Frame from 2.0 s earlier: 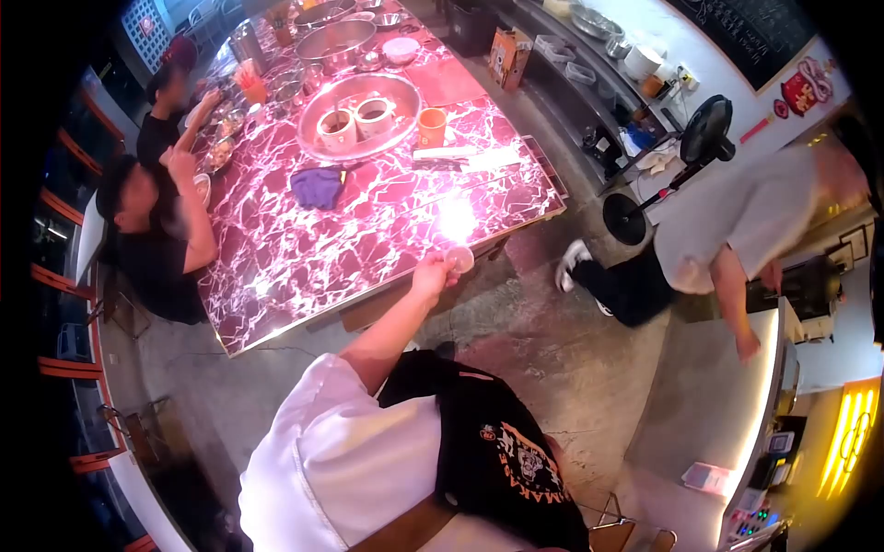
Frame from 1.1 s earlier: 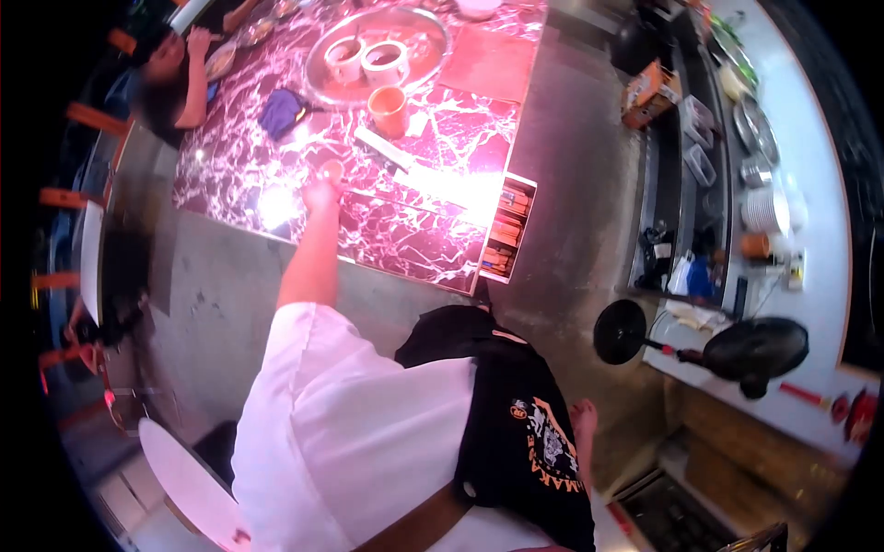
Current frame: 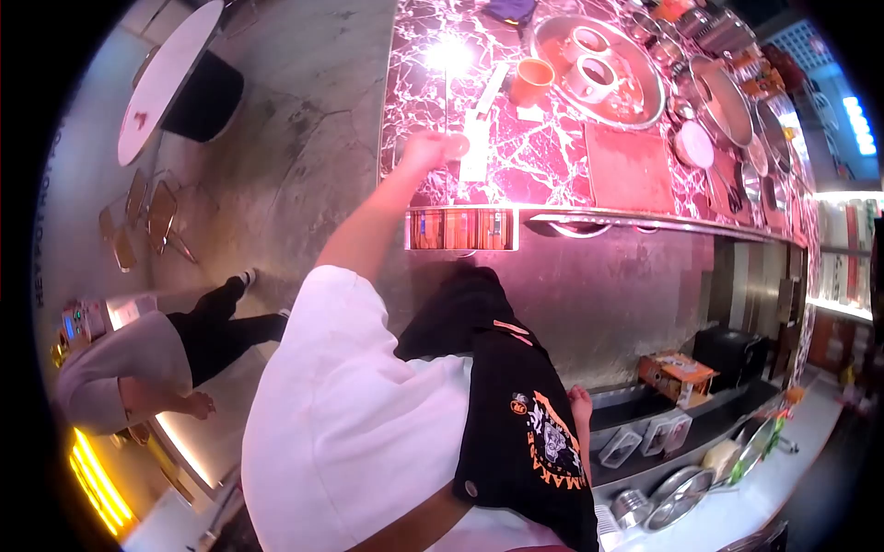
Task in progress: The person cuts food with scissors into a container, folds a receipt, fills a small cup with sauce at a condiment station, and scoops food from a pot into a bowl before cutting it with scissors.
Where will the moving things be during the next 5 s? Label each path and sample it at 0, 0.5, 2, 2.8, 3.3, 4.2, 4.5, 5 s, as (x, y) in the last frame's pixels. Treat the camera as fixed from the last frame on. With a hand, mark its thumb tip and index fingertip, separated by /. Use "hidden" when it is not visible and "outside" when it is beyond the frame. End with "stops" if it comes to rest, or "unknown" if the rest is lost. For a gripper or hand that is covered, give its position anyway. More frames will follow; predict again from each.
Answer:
small plastic sauce cup: (456, 146) (466, 169) stops
cylindrical strainer basket with handle: hidden hidden (728, 90) (726, 101) (719, 102) (750, 109) (745, 110) (717, 101)
left hand: (445, 143)/(445, 136) (447, 165)/(443, 163) (657, 179)/(651, 181) (636, 279)/(638, 282) (647, 273)/(649, 275) (631, 267)/(627, 271) (628, 273)/(626, 276) (639, 280)/(641, 281)
right hand: (575, 386)/(574, 385) (603, 355)/(602, 355) (736, 84)/(739, 79) (736, 93)/(735, 99) (727, 97)/(724, 107) (761, 126)/(763, 132) (757, 123)/(758, 130) (725, 103)/(727, 108)

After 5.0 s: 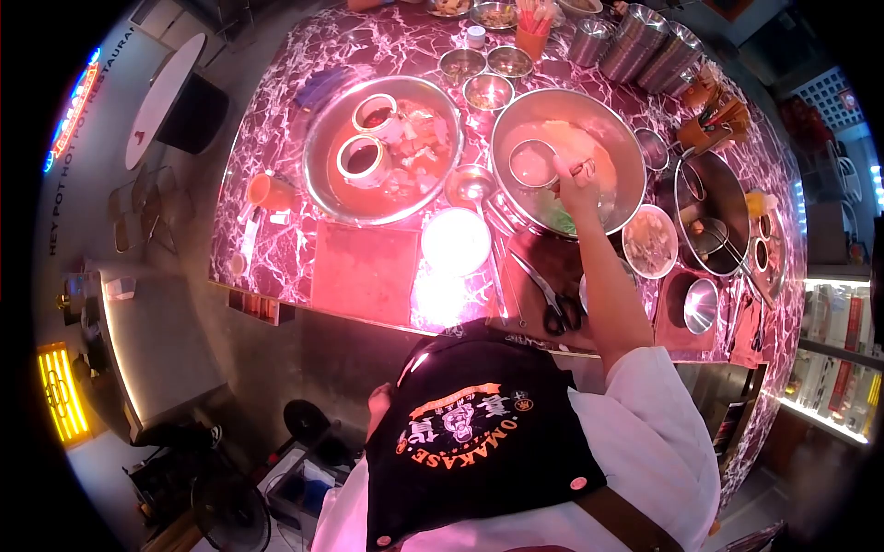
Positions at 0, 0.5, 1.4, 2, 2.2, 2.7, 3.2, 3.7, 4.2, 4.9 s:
cylindrical strainer basket with handle: (533, 164) (528, 161) (534, 161) (564, 165) (556, 159) (536, 170) (536, 155) (532, 150) (528, 152) (520, 156)
right hand: (552, 165)/(562, 172) (548, 149)/(554, 165) (555, 191)/(563, 191) (585, 200)/(590, 202) (577, 196)/(582, 197) (559, 197)/(564, 196) (548, 166)/(552, 166) (532, 118)/(531, 127) (529, 108)/(529, 114) (499, 252)/(502, 243)

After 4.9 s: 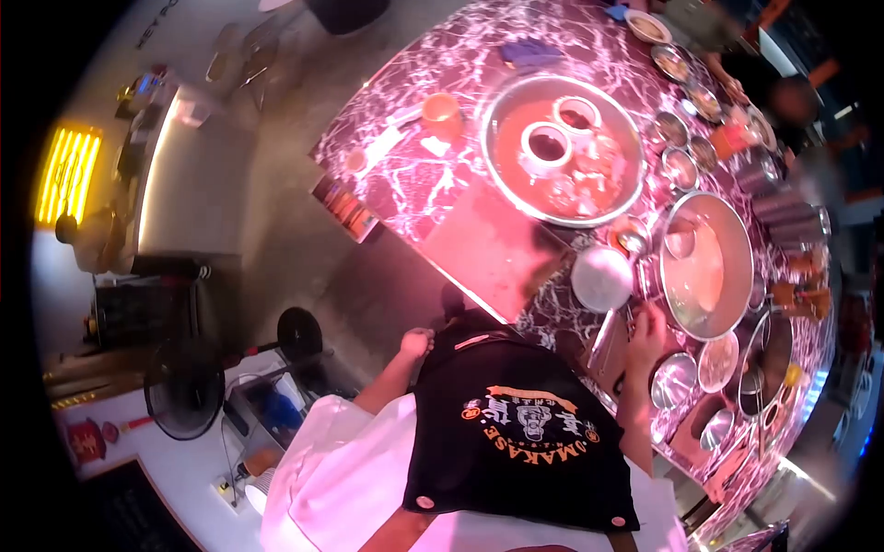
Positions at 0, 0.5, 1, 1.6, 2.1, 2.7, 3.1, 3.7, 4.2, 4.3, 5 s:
left hand: (431, 330)/(433, 333) (386, 265)/(389, 268) (354, 192)/(338, 207) (438, 160)/(441, 148) (419, 180)/(416, 160) (419, 188)/(415, 166) stops
right hand: (641, 313)/(645, 306) (500, 291)/(502, 285) stops

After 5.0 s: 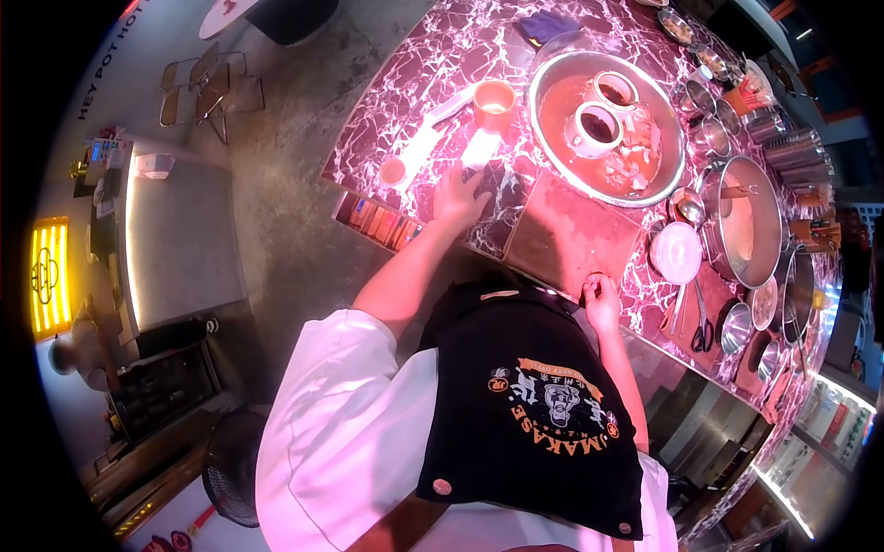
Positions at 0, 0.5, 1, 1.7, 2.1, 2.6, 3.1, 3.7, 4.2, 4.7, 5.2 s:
right hand: (589, 285)/(591, 281) (588, 285)/(592, 281) (590, 284)/(592, 281) (590, 283)/(592, 281) (590, 286)/(591, 280) (591, 306)/(597, 297) (584, 316)/(597, 293) (584, 317)/(597, 293) (583, 319)/(596, 295) (667, 365)/(671, 357) (759, 392)/(759, 391)

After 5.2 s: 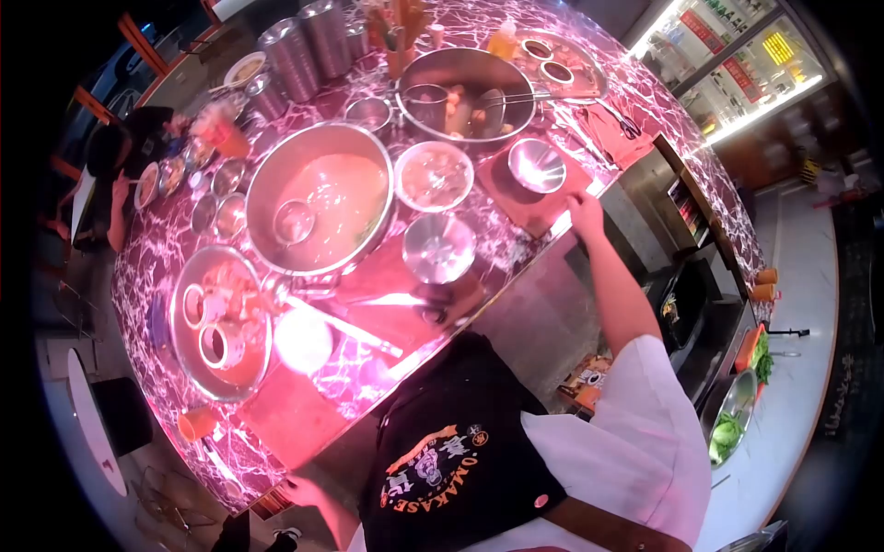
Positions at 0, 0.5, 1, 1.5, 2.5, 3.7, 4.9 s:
wooden-handled mesh skimmer: (522, 99) (522, 99) (522, 99) (522, 99) (516, 98) (516, 125) (500, 130)
metal tongs: hidden (580, 143) (580, 143) (580, 143) (571, 121) hidden (462, 103)
left hand: (288, 476)/(284, 479) (416, 474)/(424, 474) (520, 404)/(524, 404) (572, 336)/(570, 344) (573, 99)/(556, 79) (571, 221)/(551, 219) (557, 154)/(532, 150)
right hand: (570, 199)/(570, 195) (604, 138)/(609, 138) (599, 145)/(603, 145) (625, 137)/(627, 137) (588, 95)/(578, 89) (474, 121)/(467, 121) (510, 70)/(503, 72)

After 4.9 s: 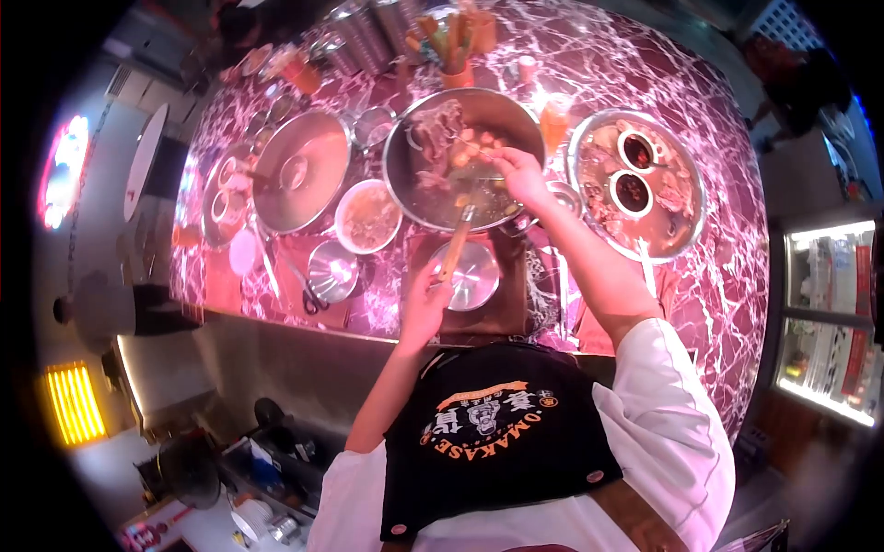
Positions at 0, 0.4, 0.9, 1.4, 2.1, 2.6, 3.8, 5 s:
wooden-handled mesh skimmer: (467, 215) (467, 201) (459, 208) (458, 207) (461, 212) (451, 189) (423, 178) (423, 178)
metal tongs: (477, 160) (601, 152) (719, 197) (699, 196) (707, 172) (693, 178) (490, 206) (472, 251)
large bony piece of cooked meat: (437, 135) (586, 105) (714, 166) (682, 187) (675, 189) stops
shallow steel bowl: (467, 276) (467, 276) (467, 276) (467, 276) (467, 276) (467, 276) (467, 276) (438, 281)
left hand: (446, 286)/(435, 263) (437, 276)/(432, 258) (430, 273)/(426, 257) (423, 275)/(418, 260) (431, 258)/(429, 247) (437, 223)/(443, 220) (371, 209)/(368, 198) (413, 301)/(410, 308)
right hand: (494, 160)/(488, 158) (634, 177)/(629, 167) (718, 211)/(717, 205) (697, 204)/(694, 204) (716, 165)/(717, 166) (697, 173)/(694, 168) (491, 192)/(491, 196) (486, 226)/(485, 226)

